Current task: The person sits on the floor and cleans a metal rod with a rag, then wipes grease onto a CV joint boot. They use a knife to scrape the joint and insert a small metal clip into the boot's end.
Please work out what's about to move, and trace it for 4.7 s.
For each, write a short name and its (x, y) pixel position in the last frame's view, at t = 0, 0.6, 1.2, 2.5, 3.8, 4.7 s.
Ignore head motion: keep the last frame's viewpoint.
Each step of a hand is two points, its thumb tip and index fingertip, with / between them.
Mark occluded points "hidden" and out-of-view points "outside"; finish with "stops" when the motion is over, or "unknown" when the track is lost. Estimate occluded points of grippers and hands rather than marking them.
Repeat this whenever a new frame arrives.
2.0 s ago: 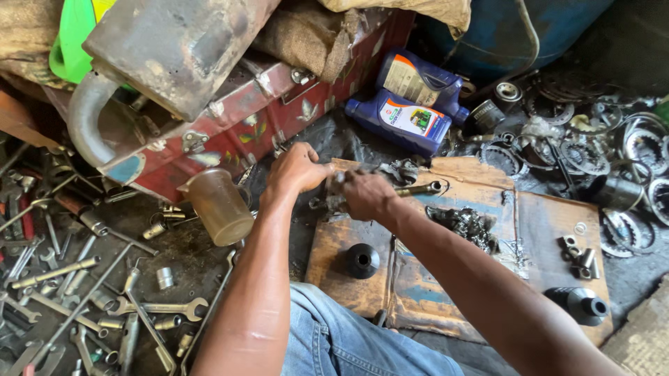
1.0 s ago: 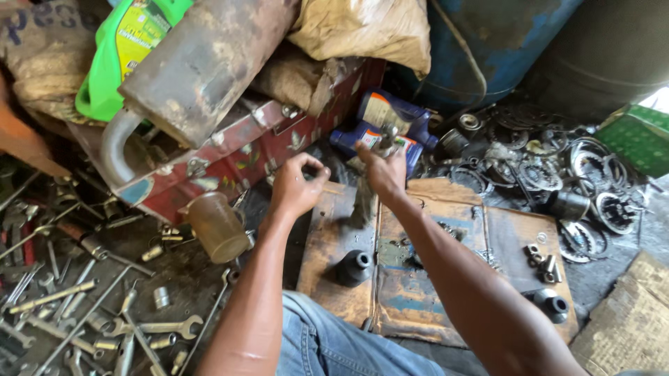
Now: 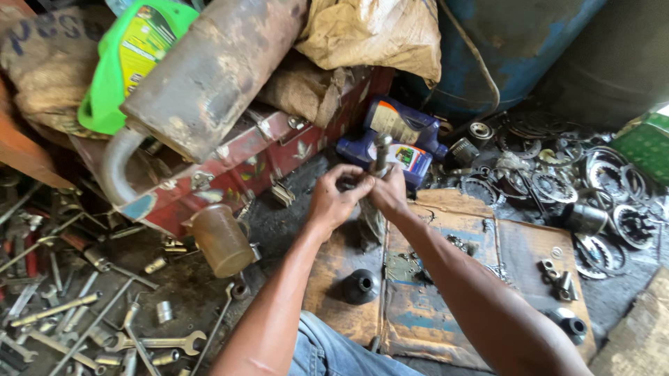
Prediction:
metal rod with ring ends: (379, 163) (381, 170) (388, 178) (396, 182) (348, 171) (351, 178)
greasy grey rag: (372, 220) (374, 224) (378, 224) (387, 229) (379, 239) (406, 267)
left hand: (371, 185)/(363, 179) (377, 208)/(373, 178) (386, 197)/(384, 188) (396, 206)/(389, 202) (368, 181)/(367, 180) (352, 171)/(359, 174)
right hand: (362, 179)/(368, 178) (367, 177)/(374, 175) (387, 197)/(384, 190) (398, 209)/(392, 204) (382, 208)/(388, 196) (406, 229)/(417, 230)

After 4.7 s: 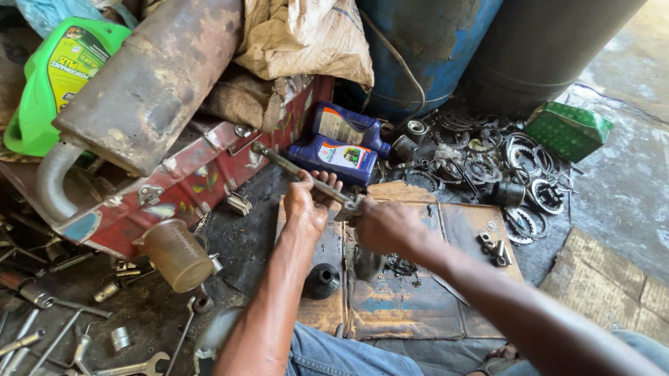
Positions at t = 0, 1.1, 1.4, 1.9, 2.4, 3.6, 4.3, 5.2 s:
metal rod with ring ends: (307, 179) (296, 189) (304, 193) (319, 199) (313, 211) (310, 202) (351, 211) (367, 214)
greasy grey rag: (367, 254) (424, 292) (413, 304) (409, 231) (367, 248) (370, 256) (411, 250) (444, 288)
left hand: (308, 172)/(315, 174) (288, 177)/(292, 179) (299, 181)/(300, 181) (313, 182)/(318, 187) (331, 180)/(327, 192) (340, 186)/(326, 199) (374, 194)/(367, 198) (387, 202)/(378, 204)
right hand: (362, 218)/(374, 218) (441, 268)/(434, 258) (416, 326)/(412, 292) (417, 243)/(405, 210) (376, 245)/(362, 220) (366, 243)/(370, 219) (414, 242)/(415, 234) (429, 244)/(411, 236)

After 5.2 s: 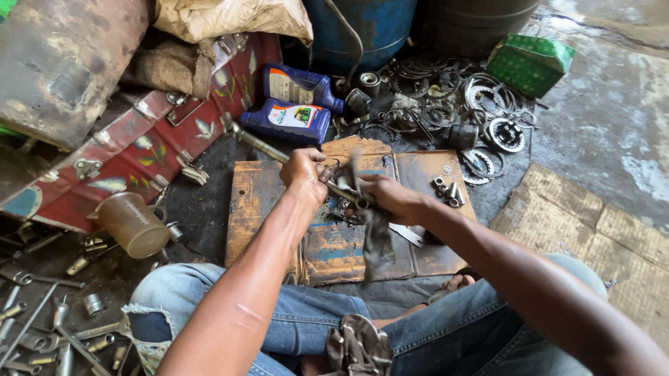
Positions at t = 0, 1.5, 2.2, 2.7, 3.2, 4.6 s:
metal rod with ring ends: (299, 167) (290, 210) (289, 189) (290, 200) (292, 210) (297, 174)
greasy grey rag: (375, 232) (332, 209) (340, 194) (359, 175) (415, 140) (384, 272)
left hand: (319, 154)/(310, 156) (301, 230)/(302, 218) (297, 187)/(295, 199) (288, 212)/(292, 213) (294, 236)/(293, 224) (327, 174)/(311, 186)
right hand: (357, 190)/(345, 186) (330, 229)/(336, 197) (348, 202)/(359, 200) (366, 176)/(363, 167) (423, 131)/(413, 125) (404, 233)/(392, 231)

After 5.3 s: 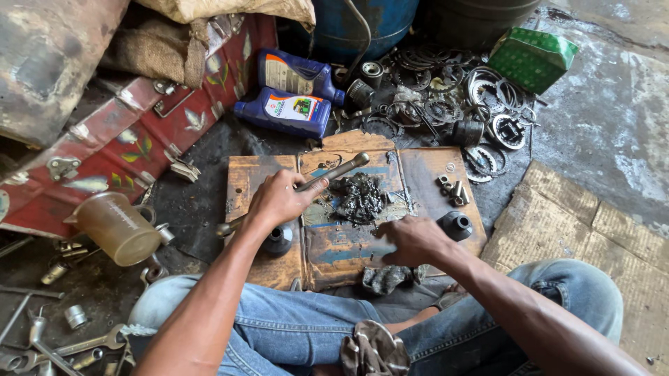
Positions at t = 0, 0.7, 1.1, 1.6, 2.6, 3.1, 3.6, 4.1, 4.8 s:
metal rod with ring ends: (294, 193) (303, 203) (324, 219) (337, 225) (338, 225) (339, 226) (334, 228) stops
greasy grey rag: (389, 277) (399, 254) (397, 246) (396, 247) (394, 246) (391, 245) (389, 243) (383, 241) (390, 245)
left hand: (325, 186)/(307, 193) (334, 193)/(316, 207) (350, 212)/(338, 219) (360, 215)/(349, 231) (361, 216)/(350, 229) (364, 218)/(350, 233) (359, 218)/(348, 230) (354, 216)/(344, 228) (359, 221)/(346, 226)
right hand: (385, 256)/(376, 233) (400, 213)/(398, 212) (399, 191)/(398, 191) (402, 192)/(397, 186) (399, 194)/(398, 185) (401, 192)/(398, 185) (406, 195)/(405, 176) (398, 194)/(393, 186) (407, 190)/(394, 191)

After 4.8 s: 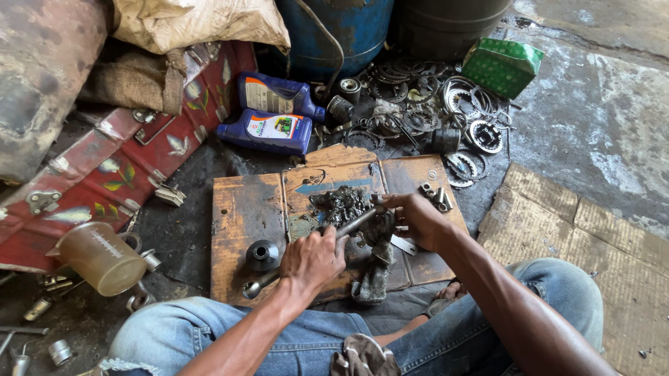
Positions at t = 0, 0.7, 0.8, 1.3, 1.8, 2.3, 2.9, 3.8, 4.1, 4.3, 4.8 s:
metal rod with ring ends: (316, 248) (315, 251) (312, 251) (311, 252) (314, 256) (306, 254) (293, 244) (283, 232) (267, 216) (242, 201) (220, 185)
greasy grey rag: (375, 260) (374, 259) (374, 259) (374, 263) (373, 269) (373, 267) (370, 274) (363, 263) (361, 265) (366, 272) (353, 271)
left hand: (343, 237)/(330, 243) (343, 241)/(329, 248) (339, 240)/(325, 250) (339, 242)/(326, 252) (340, 248)/(327, 259) (330, 255)/(317, 264) (317, 253)/(299, 258) (310, 238)/(288, 245) (292, 211)/(280, 220) (265, 195)/(256, 189) (198, 164)/(230, 179)
right hand: (389, 204)/(376, 206) (378, 209)/(371, 209) (383, 211)/(372, 205) (368, 221)/(366, 211) (369, 222)/(371, 234) (403, 208)/(385, 194) (372, 201)/(352, 183) (384, 219)/(368, 197) (368, 246)/(372, 249) (380, 258)/(380, 249) (339, 230)/(345, 242)

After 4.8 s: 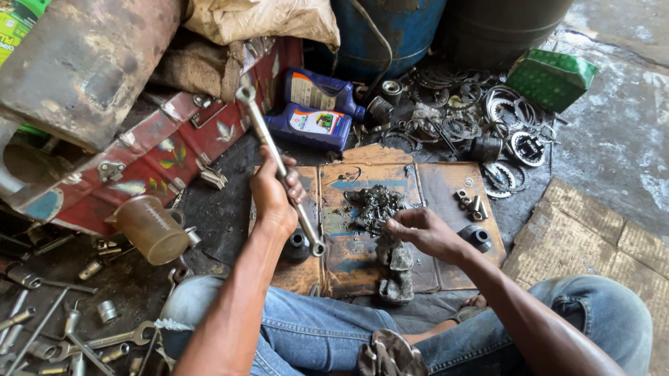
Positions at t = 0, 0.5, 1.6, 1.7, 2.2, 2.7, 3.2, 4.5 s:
metal rod with ring ends: (281, 170) (302, 189) (299, 205) (299, 204) (299, 207) (302, 209) (294, 209) (283, 198)
greasy grey rag: (394, 265) (392, 277) (376, 283) (379, 286) (371, 280) (366, 285) (378, 277) (382, 257)
left hand: (264, 149)/(290, 165) (274, 164)/(301, 177) (265, 183)/(295, 191) (265, 185)/(296, 192) (267, 187)/(294, 191) (268, 189)/(298, 195) (262, 192)/(291, 197) (250, 179)/(274, 183)
right hand: (385, 224)/(387, 237) (364, 249)/(356, 239) (367, 260)/(361, 255) (365, 257)/(359, 251) (366, 252)/(356, 240) (360, 256)/(359, 253) (366, 257)/(356, 230) (388, 252)/(388, 217)

